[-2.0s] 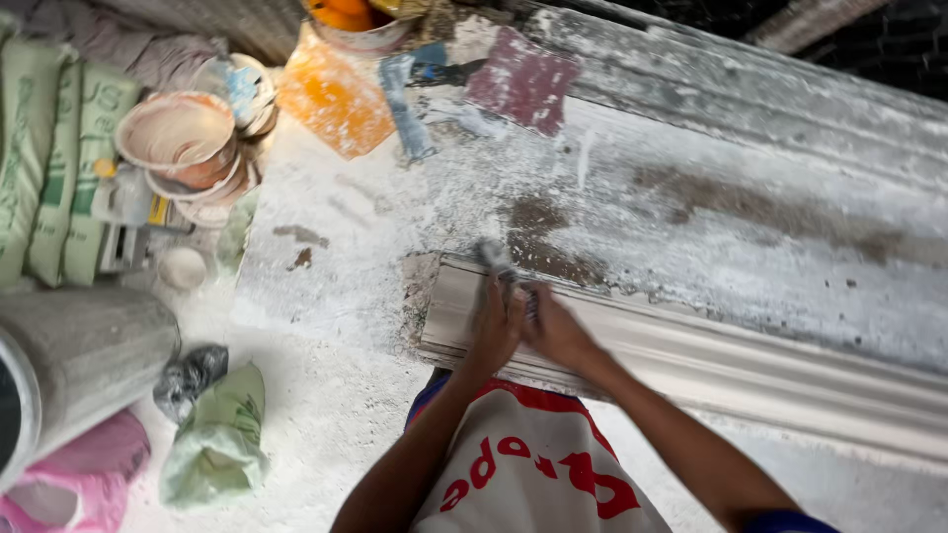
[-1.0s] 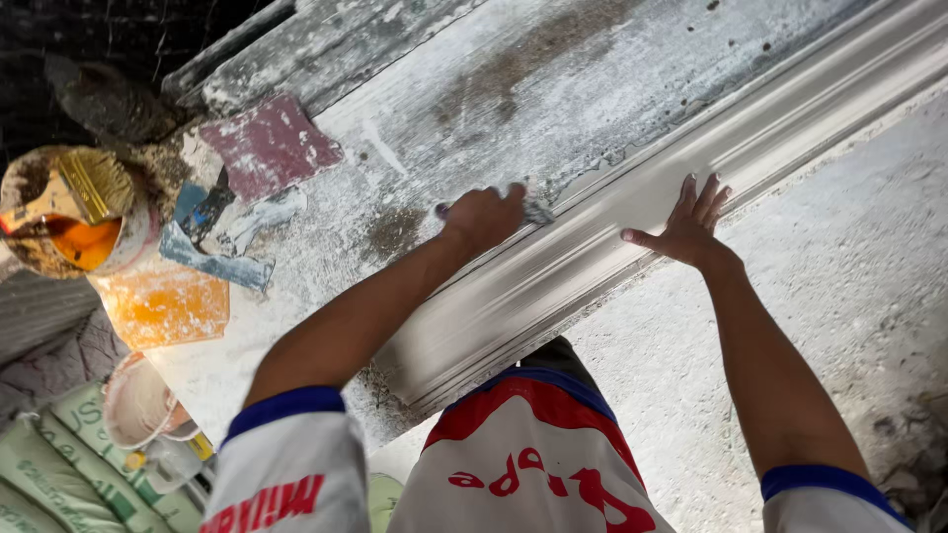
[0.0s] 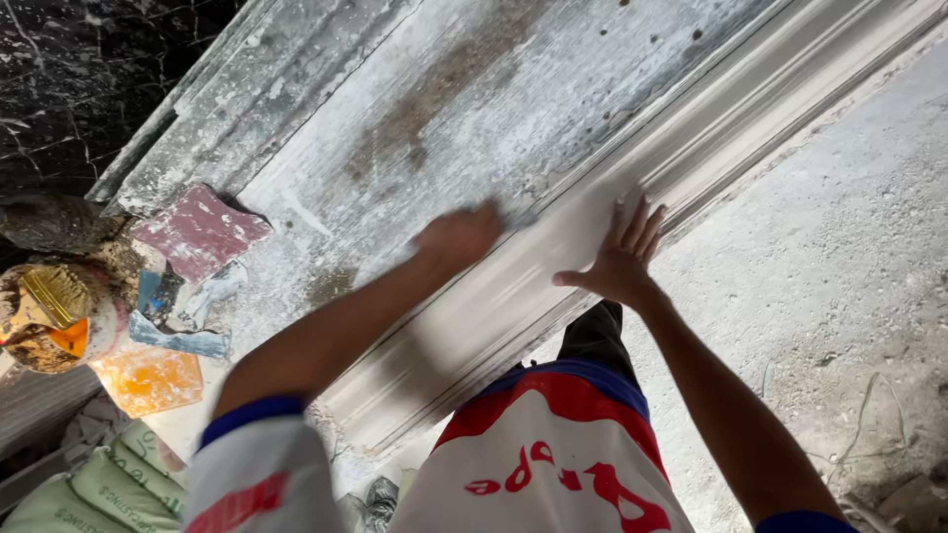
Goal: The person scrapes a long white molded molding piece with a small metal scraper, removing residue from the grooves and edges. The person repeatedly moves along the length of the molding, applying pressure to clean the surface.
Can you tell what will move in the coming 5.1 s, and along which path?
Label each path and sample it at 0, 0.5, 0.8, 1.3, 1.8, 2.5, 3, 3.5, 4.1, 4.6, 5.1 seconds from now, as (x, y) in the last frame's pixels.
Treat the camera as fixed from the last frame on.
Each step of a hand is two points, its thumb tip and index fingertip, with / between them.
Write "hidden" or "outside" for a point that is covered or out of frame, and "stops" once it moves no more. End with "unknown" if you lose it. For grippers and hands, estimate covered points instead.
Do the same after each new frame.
small metal scraper: (492, 224) (459, 167) (476, 184) (560, 128) (693, 32) outside outside outside outside outside outside
left hand: (484, 238)/(491, 217) (455, 182)/(464, 154) (478, 198)/(478, 168) (544, 141)/(564, 114) (696, 36)/(690, 18) outside outside outside (845, 10)/outside outside outside
right hand: (557, 280)/(624, 197) (700, 165)/(754, 97) (720, 129)/(788, 49) (729, 129)/(790, 52) (716, 132)/(767, 57) (844, 16)/outside outside (879, 17)/outside outside outside outside

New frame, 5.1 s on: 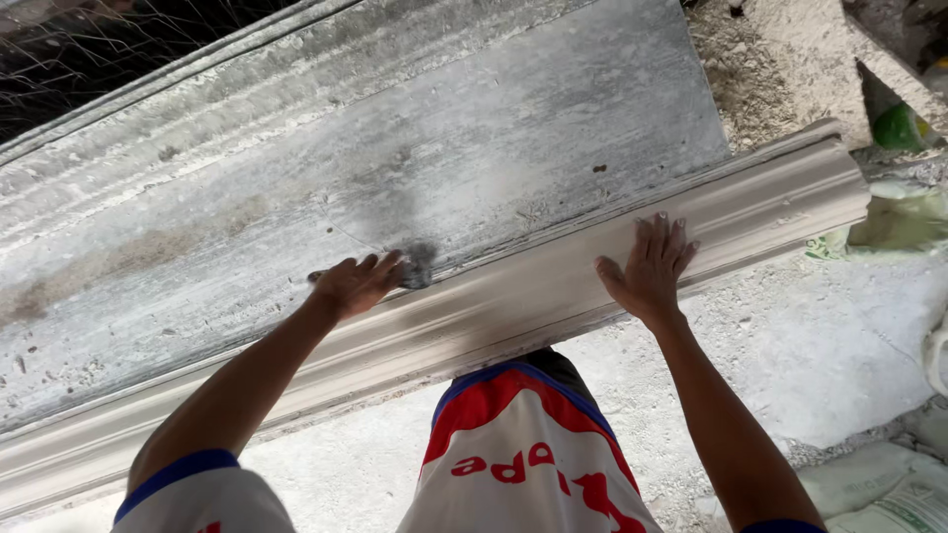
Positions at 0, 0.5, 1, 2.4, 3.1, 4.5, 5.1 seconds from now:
small metal scraper: (391, 274) (538, 220) (638, 173) (733, 164) (732, 164) (651, 147) (672, 195)
left hand: (378, 286)/(401, 265) (529, 235)/(542, 207) (638, 183)/(639, 159) (720, 174)/(715, 160) (728, 166)/(722, 159) (625, 180)/(645, 148) (661, 225)/(659, 197)
right hand: (600, 260)/(642, 220) (611, 256)/(644, 212) (612, 268)/(639, 219) (830, 160)/(851, 126) (824, 160)/(843, 130) (810, 169)/(825, 141) (885, 160)/(902, 116)

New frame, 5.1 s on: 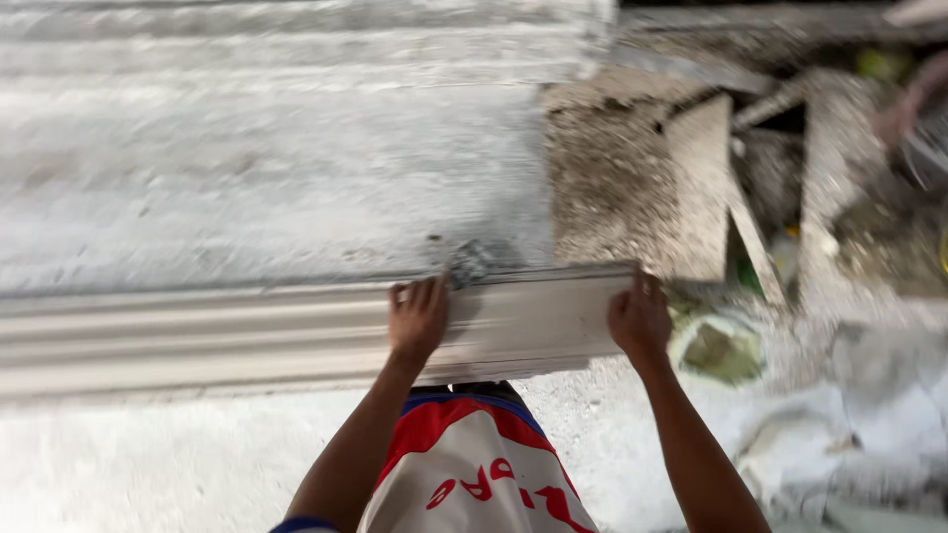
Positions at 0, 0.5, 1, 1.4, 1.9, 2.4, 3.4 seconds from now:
small metal scraper: (456, 272) (458, 334) (200, 474) (170, 458) outside outside outside
left hand: (442, 297)/(443, 271) (448, 359)/(436, 328) (230, 485)/(233, 473) (183, 471)/(200, 459) outside outside outside
right hand: (622, 293)/(641, 261) (637, 326)/(652, 306) (309, 363)/(307, 353) (154, 376)/(168, 370) outside outside outside

